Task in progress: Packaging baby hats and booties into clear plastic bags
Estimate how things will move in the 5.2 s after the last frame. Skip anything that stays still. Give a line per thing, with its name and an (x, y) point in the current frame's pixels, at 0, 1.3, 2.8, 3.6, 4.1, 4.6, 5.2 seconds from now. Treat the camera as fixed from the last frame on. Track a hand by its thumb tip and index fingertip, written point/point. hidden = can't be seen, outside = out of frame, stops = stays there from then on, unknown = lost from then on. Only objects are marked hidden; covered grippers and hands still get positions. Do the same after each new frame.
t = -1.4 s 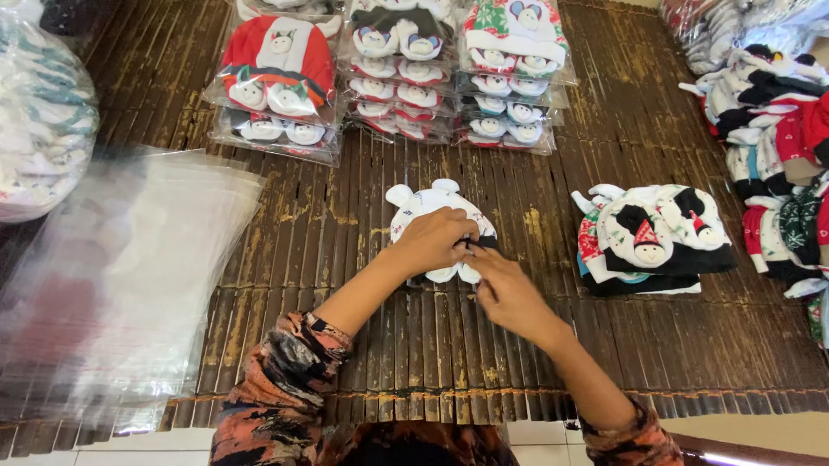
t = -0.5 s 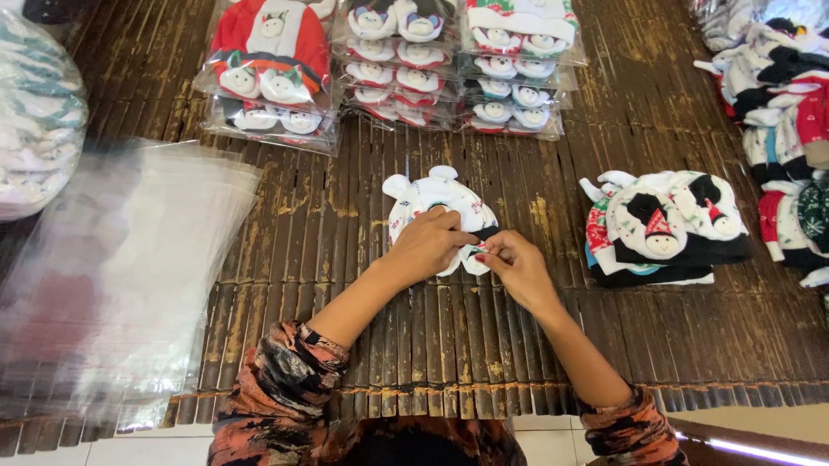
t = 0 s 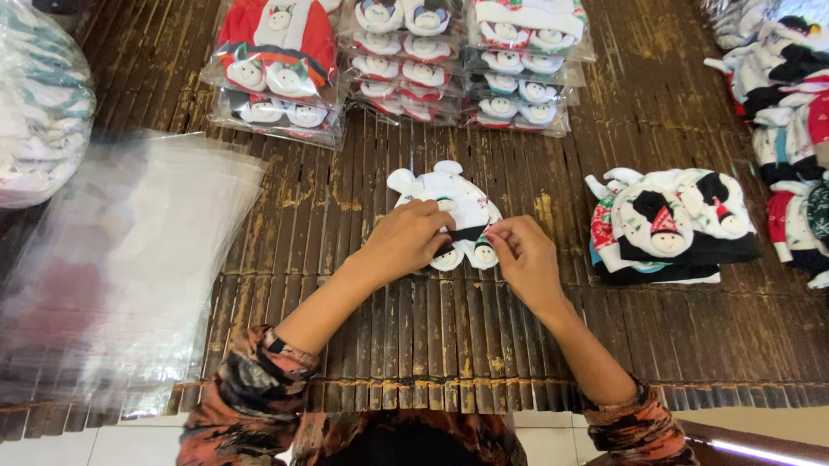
white baby hat with round ears: (451, 203) (438, 210) (448, 216) (448, 216) (448, 216) (448, 216) (442, 222)
clear plastic bag: hidden hidden (129, 255) (353, 217) (404, 193) (418, 202) (445, 92)
left hand: (443, 239)/(448, 225) (432, 257)/(431, 250) (184, 266)/(168, 272) (379, 196)/(375, 194) (420, 253)/(436, 238) (412, 244)/(430, 215) (393, 147)/(411, 120)
right hand: (492, 237)/(490, 233) (487, 224)/(485, 217) (503, 229)/(500, 222) (414, 275)/(408, 266) (476, 222)/(480, 243) (489, 213)/(486, 236) (472, 226)/(487, 226)

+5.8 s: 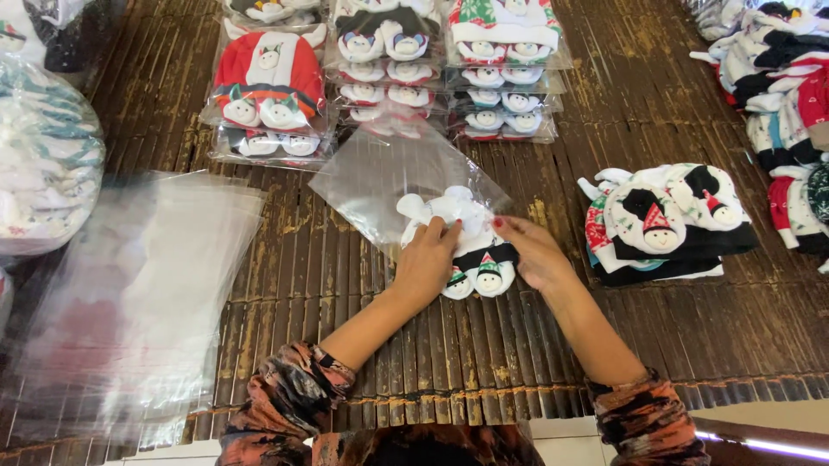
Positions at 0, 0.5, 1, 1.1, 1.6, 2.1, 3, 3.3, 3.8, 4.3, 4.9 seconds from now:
white baby hat with round ears: (460, 233) (461, 237) (548, 264) (546, 259) (481, 260) (485, 263) (481, 256) (487, 252) (481, 245) (472, 257) (462, 232)
white bootie with green-capped snowman: (457, 282) (456, 282) (561, 325) (570, 326) (500, 310) (501, 308) (502, 305) (500, 304) (495, 296) (501, 303) (480, 277)
white bootie with green-capped snowman: (492, 278) (488, 279) (602, 308) (603, 307) (531, 304) hidden hidden (530, 290) (526, 265) (526, 267) (509, 248)
clear plastic bag: (404, 181) (389, 190) (392, 213) (392, 214) (376, 223) (374, 216) (395, 214) (391, 211) (387, 209) (403, 221) (445, 214)
left hand: (451, 248)/(457, 226) (443, 228)/(451, 213) (456, 256)/(455, 249) (458, 254)/(463, 251) (449, 252)/(448, 244) (432, 217)/(440, 218) (466, 249)/(472, 222) (477, 256)/(479, 226) (477, 254)/(477, 222) (490, 255)/(492, 224) (524, 268)/(528, 237)
right hand: (493, 219)/(495, 221) (467, 247)/(478, 232) (578, 267)/(591, 217) (579, 259)/(596, 212) (492, 247)/(502, 210) (458, 278)/(446, 249) (508, 264)/(491, 254) (514, 257)/(527, 247) (512, 268)/(514, 255) (494, 269)/(499, 252) (500, 272)/(504, 260)

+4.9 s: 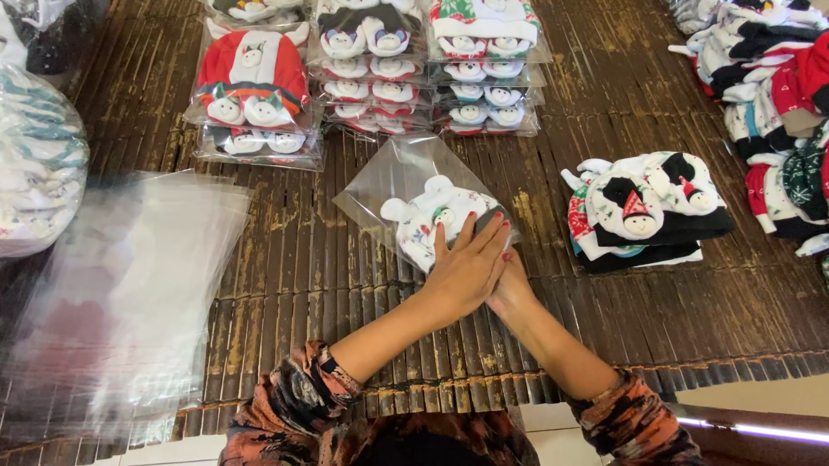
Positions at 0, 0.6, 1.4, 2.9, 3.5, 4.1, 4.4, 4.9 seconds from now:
white baby hat with round ears: (443, 225) (425, 212) (444, 236) (413, 209) (416, 190) (416, 203) (419, 194) (229, 29)
white bootie with green-capped snowman: (461, 266) (444, 246) (459, 285) (403, 254) (401, 213) (407, 244) (402, 240) (212, 93)
white bootie with green-capped snowman: (488, 237) (475, 222) (489, 262) (439, 251) (441, 211) (442, 243) (439, 242) (270, 98)
clear plastic bag: (425, 207) (435, 213) (457, 250) (423, 238) (421, 202) (418, 215) (423, 207) (233, 44)
left hand: (502, 257)/(505, 227) (518, 272)/(522, 243) (403, 261)/(388, 224) (370, 266)/(349, 226) (359, 234)/(342, 181) (391, 227)/(351, 194) (384, 226)/(357, 183) (204, 86)/(200, 62)
right hand: (482, 264)/(487, 253) (468, 260)/(479, 240) (479, 281)/(503, 249) (489, 242)/(488, 251) (496, 219)/(491, 222) (470, 213)/(487, 205) (465, 220)/(482, 191) (310, 76)/(285, 50)

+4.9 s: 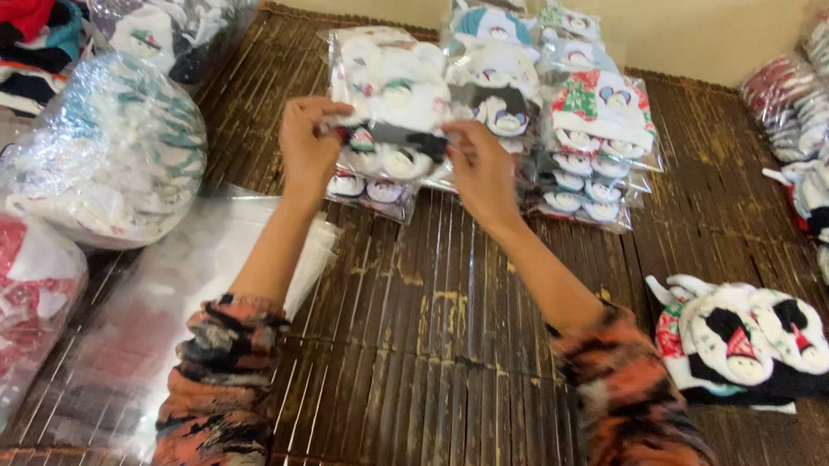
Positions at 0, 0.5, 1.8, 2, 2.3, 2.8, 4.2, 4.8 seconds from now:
white baby hat with round ears: (394, 96) (372, 75) (383, 91) (383, 91) (383, 91) (383, 91) hidden hidden
white bootie with green-capped snowman: (363, 150) (338, 109) (352, 119) stops
white bootie with green-capped snowman: (405, 159) (375, 116) (389, 124) stops
clear plastic bag: (392, 109) (369, 86) (382, 117) stops
white baby hat with pointed ears: (758, 356) (758, 356) (755, 330) (755, 307) (762, 260) (516, 304) (534, 312) (534, 312)
white bootie with red-capped snowman: (731, 346) (731, 346) (726, 323) (732, 300) (636, 311) (495, 328) (511, 327) (513, 320)
white bootie with red-capped snowman: (795, 331) (795, 331) (789, 306) (788, 303) (700, 308) (549, 317) (611, 330) (611, 330)
left hand: (345, 134)/(353, 116) (322, 94)/(333, 85) (544, 354)/(561, 340) (539, 340)/(552, 332) (539, 326)/(547, 326) (507, 301)/(488, 263) (514, 314)/(516, 297) (510, 306)/(501, 256)
right hand: (452, 149)/(440, 124) (419, 119)/(411, 99) (755, 359)/(735, 323) (773, 333)/(764, 305) (788, 269)/(792, 257) (537, 341)/(526, 320) (537, 333)/(555, 295) (499, 347)/(514, 312)

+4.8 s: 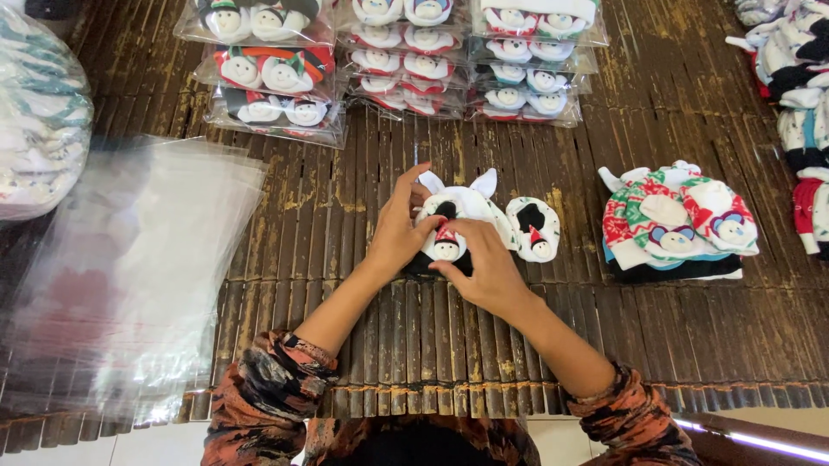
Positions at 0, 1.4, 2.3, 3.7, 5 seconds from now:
white bootie with red-capped snowman: (444, 233) hidden (449, 270) hidden (466, 274)
white bootie with red-capped snowman: (534, 229) (534, 229) (534, 229) (536, 216) (502, 267)
left hand: (441, 219)/(424, 167) (461, 236)/(459, 228) (431, 260)/(447, 246) (481, 260)/(482, 240) (482, 251)/(489, 240)
right hand: (432, 262)/(443, 225) (449, 268)/(450, 245) (460, 272)/(461, 265) (545, 231)/(541, 213) (528, 279)/(502, 259)

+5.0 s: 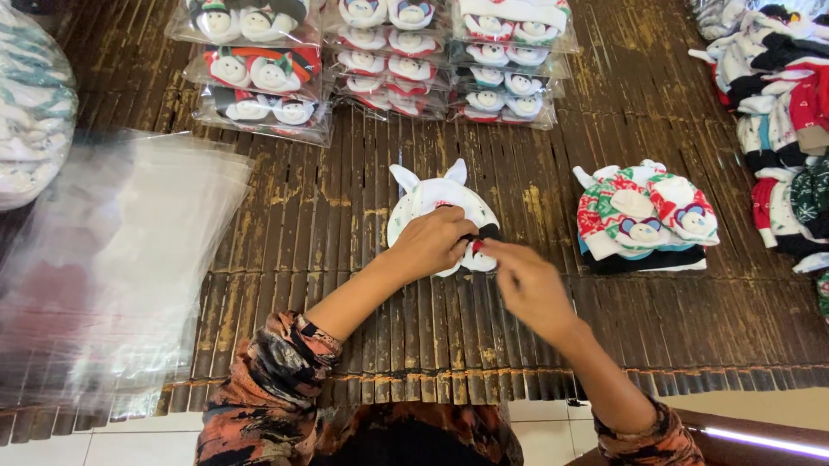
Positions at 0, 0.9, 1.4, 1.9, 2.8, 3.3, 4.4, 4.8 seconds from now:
white bootie with red-capped snowman: (447, 269) (447, 269) (447, 269) (435, 258) stops
left hand: (462, 244)/(469, 233) (458, 250)/(469, 243) (427, 248)/(430, 238) (413, 246)/(412, 241) (407, 246)/(406, 252) (408, 249)/(411, 244) (192, 250)/(178, 227) (136, 254)/(134, 254)
right hand: (505, 269)/(481, 250) (483, 260)/(486, 254) (490, 240)/(488, 236) (442, 259)/(451, 254) (440, 256)/(434, 253) (496, 215)/(496, 209) (498, 225)/(496, 214) (498, 229)/(495, 219)

